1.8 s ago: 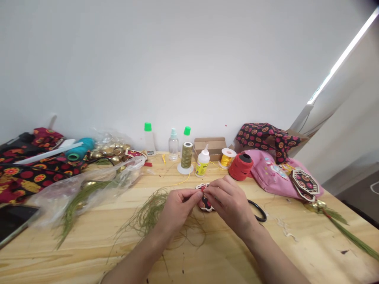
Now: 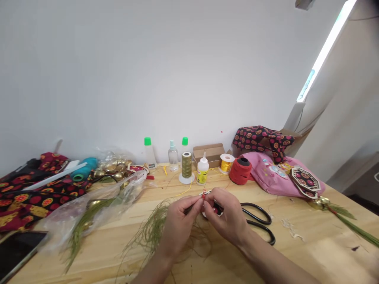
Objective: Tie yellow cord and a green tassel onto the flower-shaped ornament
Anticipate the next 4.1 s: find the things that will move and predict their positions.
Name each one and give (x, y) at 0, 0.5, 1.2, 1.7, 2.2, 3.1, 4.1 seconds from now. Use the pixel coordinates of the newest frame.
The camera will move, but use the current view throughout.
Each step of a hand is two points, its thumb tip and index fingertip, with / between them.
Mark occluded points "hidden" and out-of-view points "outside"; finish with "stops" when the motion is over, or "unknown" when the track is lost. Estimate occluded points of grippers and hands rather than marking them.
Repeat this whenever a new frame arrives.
small green thread tassel: hidden hidden (199, 220) (202, 218) (203, 220) (204, 219) (205, 215)
thin red thread: (203, 196) (202, 195) (206, 198) (206, 200) (208, 203) (208, 201) (208, 196)
left hand: (204, 202)/(209, 198) (203, 199)/(207, 201) (205, 198)/(207, 207) (207, 201)/(208, 213) (210, 205)/(209, 215) (209, 204)/(211, 209) (206, 204)/(207, 195)
right hand: (205, 202)/(206, 209) (206, 201)/(206, 208) (213, 196)/(212, 205) (211, 203)/(205, 198) (213, 202)/(209, 203) (210, 196)/(210, 203) (212, 195)/(207, 199)

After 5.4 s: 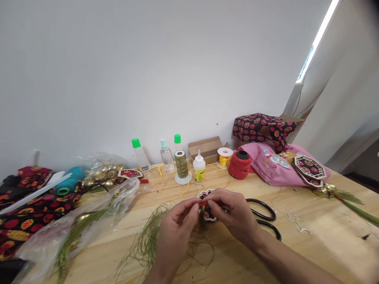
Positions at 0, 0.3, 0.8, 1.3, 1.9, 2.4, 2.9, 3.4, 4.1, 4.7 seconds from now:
small green thread tassel: (202, 222) (204, 222) (203, 228) (204, 230) (196, 225) (198, 228) (199, 226) (203, 223) (195, 218) (199, 221)
thin red thread: (203, 204) (204, 203) (202, 207) (202, 205) (202, 203) (203, 207) (203, 205) (206, 204) (205, 194) (204, 203)
left hand: (199, 207)/(202, 200) (199, 205)/(203, 197) (199, 211)/(204, 209) (197, 211)/(203, 208) (198, 209)/(202, 203) (199, 212)/(206, 210) (198, 211)/(204, 208) (204, 209)/(208, 201) (198, 203)/(202, 202) (202, 205)/(206, 204)
right hand: (209, 203)/(201, 205) (210, 202)/(203, 203) (210, 205)/(205, 209) (209, 204)/(205, 209) (208, 204)/(202, 203) (211, 204)/(207, 210) (210, 204)/(206, 208) (212, 202)/(207, 207) (213, 190)/(208, 193) (206, 197)/(207, 207)

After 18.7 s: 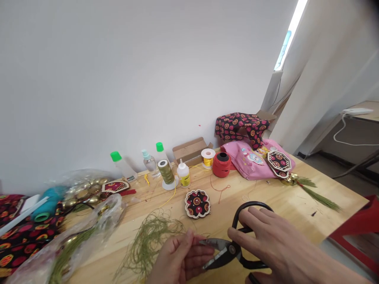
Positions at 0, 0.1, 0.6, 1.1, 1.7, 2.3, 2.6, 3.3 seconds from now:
small green thread tassel: (204, 263) (204, 263) (204, 263) (204, 263) (197, 247) (180, 220) (206, 233) (186, 233)
black-handled scissors: (235, 250) (234, 248) (239, 250) (281, 247) (246, 240) (231, 231) (243, 233) (243, 233)
left hand: (198, 227)/(203, 240) (200, 231)/(207, 241) (210, 247)/(212, 261) (215, 209)/(214, 194) (177, 244)/(181, 244) (170, 225)/(172, 224) (191, 231)/(194, 233) (186, 248)/(188, 270)
right hand: (247, 277)/(233, 239) (246, 277)/(233, 239) (253, 267)/(240, 239) (287, 257)/(273, 232) (249, 254)/(243, 229) (245, 248)/(230, 229) (205, 247)/(195, 217) (199, 221)/(194, 232)

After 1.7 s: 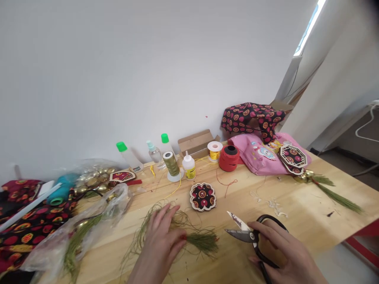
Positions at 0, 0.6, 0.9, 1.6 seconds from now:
small green thread tassel: (202, 240) (186, 214) (215, 232) (192, 228)
black-handled scissors: (254, 237) (238, 226) (252, 230) (252, 230)
left hand: (182, 235)/(185, 235) (175, 217)/(177, 216) (196, 225)/(200, 227) (191, 241)/(193, 262)
right hand: (256, 250)/(251, 226) (252, 243)/(237, 224) (211, 242)/(202, 211) (205, 215)/(200, 226)

